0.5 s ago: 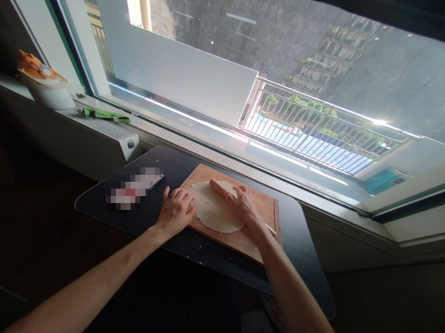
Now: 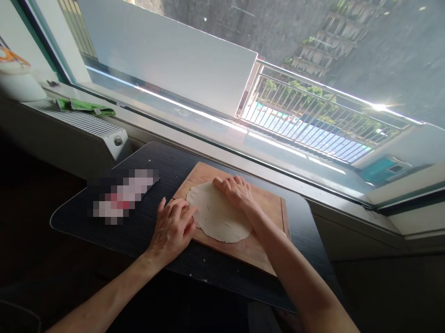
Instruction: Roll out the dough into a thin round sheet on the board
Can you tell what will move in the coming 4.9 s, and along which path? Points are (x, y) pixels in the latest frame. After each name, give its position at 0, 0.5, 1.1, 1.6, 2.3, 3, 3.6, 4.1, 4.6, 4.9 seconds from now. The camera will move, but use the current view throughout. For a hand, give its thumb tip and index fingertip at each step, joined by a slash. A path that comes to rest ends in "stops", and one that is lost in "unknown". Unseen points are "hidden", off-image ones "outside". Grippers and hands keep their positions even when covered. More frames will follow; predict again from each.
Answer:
wooden rolling pin with red label: (247, 200) (250, 205) (239, 190) (239, 186) (240, 193) (239, 188) (235, 192) (236, 185) (237, 186) (238, 189)
left hand: (193, 219)/(197, 208) (187, 223)/(194, 213) (194, 250)/(206, 230) stops
right hand: (222, 184)/(222, 180) (221, 179)/(224, 184) (211, 170)/(214, 167) (209, 167)/(211, 163) (200, 176)/(205, 169) (199, 171)/(200, 165) (190, 174)/(195, 162) (197, 164)/(204, 154) (198, 162)/(205, 155) (216, 170)/(221, 177)

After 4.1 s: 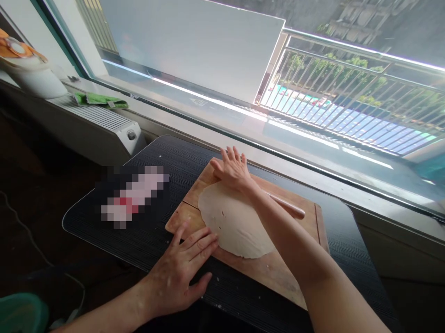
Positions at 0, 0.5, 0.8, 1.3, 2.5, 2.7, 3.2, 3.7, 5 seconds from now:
wooden rolling pin with red label: (259, 192) (259, 194) (259, 195) (258, 199) (259, 194) (257, 186) (255, 186) (256, 191) (253, 185)
right hand: (211, 162)/(219, 150) (212, 160)/(220, 151) (233, 170)/(239, 177) (234, 184)/(236, 189) (212, 178)/(215, 164) (212, 169)/(215, 156) (208, 172)/(211, 158) (204, 180)/(205, 166) (204, 167)/(212, 158)

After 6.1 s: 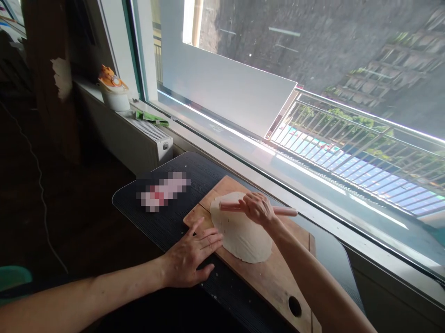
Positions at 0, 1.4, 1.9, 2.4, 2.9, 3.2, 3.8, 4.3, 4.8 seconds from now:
wooden rolling pin with red label: (259, 209) (252, 202) (252, 203) (254, 204) (252, 202) (252, 203) (255, 203) (256, 203) (253, 201)
left hand: (208, 264)/(225, 244) (236, 183)/(233, 175) (236, 186)/(236, 176) (243, 190)/(237, 180) (242, 186)/(237, 179) (242, 186)/(237, 178) (244, 187)/(239, 179) (244, 187)/(240, 177) (242, 184)/(238, 177)
right hand: (240, 199)/(243, 206) (254, 182)/(254, 181) (255, 185)/(253, 186) (255, 188)/(252, 190) (255, 187)/(253, 189) stops

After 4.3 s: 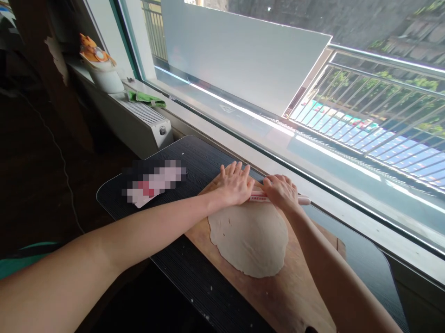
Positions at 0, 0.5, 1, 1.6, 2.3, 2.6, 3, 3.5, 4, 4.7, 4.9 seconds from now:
wooden rolling pin with red label: (266, 197) (261, 194) (261, 191) (258, 190) (258, 186) (259, 185) (263, 186) (250, 188) (245, 197) (240, 187) (247, 197)
left hand: (250, 178)/(245, 166) (247, 175)/(244, 165) (246, 169)/(243, 160) (246, 169)/(246, 158) (247, 172)/(246, 163) (245, 164)/(241, 158) (245, 163)/(244, 161) (234, 165)/(232, 171) (232, 181)/(233, 167) (223, 166)/(222, 153) (232, 181)/(233, 166)
right hand: (264, 178)/(262, 179) (264, 175)/(263, 177) (265, 170)/(263, 173) (267, 175)/(263, 177) (263, 171)/(259, 173) (263, 168)/(259, 171) (268, 176)/(265, 177) (251, 173)/(253, 185) (246, 175)/(247, 170) (241, 164)/(243, 160) (248, 177)/(245, 177)

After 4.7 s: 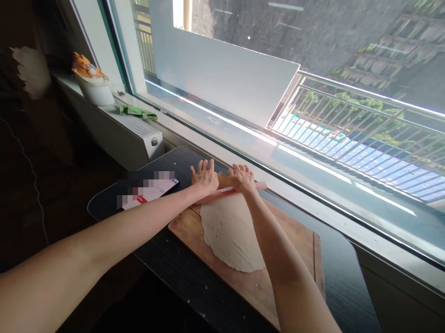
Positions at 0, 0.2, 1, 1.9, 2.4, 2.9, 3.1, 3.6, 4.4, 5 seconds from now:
wooden rolling pin with red label: (231, 191) (237, 199) (234, 193) (235, 190) (236, 189) (236, 189) (235, 189) (236, 188) stops
left hand: (214, 172)/(214, 161) (223, 186)/(224, 172) (222, 188)/(222, 173) (222, 183)/(219, 171) (221, 177)/(218, 166) (222, 175)/(220, 165) (222, 177)/(220, 166) (224, 178)/(222, 168) (225, 170)/(223, 162) (225, 168)/(223, 158)
right hand: (231, 170)/(232, 167) (237, 182)/(235, 182) (239, 174)/(238, 174) (239, 180)/(238, 176) (238, 178)/(237, 179) (238, 177)/(239, 178) (238, 177)/(237, 179) (239, 178)/(240, 175) (240, 174)/(241, 173) (241, 172)/(242, 172)

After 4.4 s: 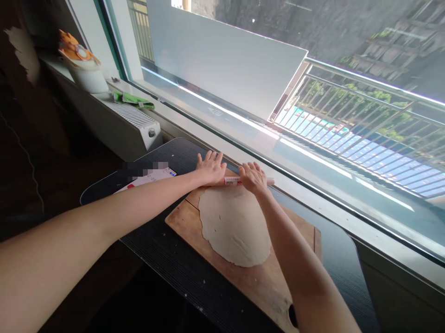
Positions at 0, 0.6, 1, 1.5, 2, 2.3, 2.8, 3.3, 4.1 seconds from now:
pale round dough sheet: (234, 224) (234, 224) (234, 224) (234, 224) (235, 223) (235, 221) (236, 226) (238, 229) (282, 275)
wooden rolling pin with red label: (237, 180) (238, 180) (239, 181) (239, 178) (307, 230) (319, 248) (320, 248) (324, 254) (365, 305)
left hand: (226, 164)/(224, 155) (226, 161)/(223, 151) (230, 166)/(228, 157) (208, 141)/(209, 145) (233, 185)/(228, 177) (235, 186)/(230, 182) (241, 192)/(237, 188) (256, 191)/(255, 190) (254, 189)/(248, 186)
right hand: (242, 168)/(242, 167) (242, 166)/(243, 166) (244, 172)/(246, 167) (243, 165)/(243, 175) (313, 209)/(305, 222) (319, 222)/(309, 231) (308, 224)/(304, 227) (291, 211)/(289, 205) (333, 237)/(321, 237)

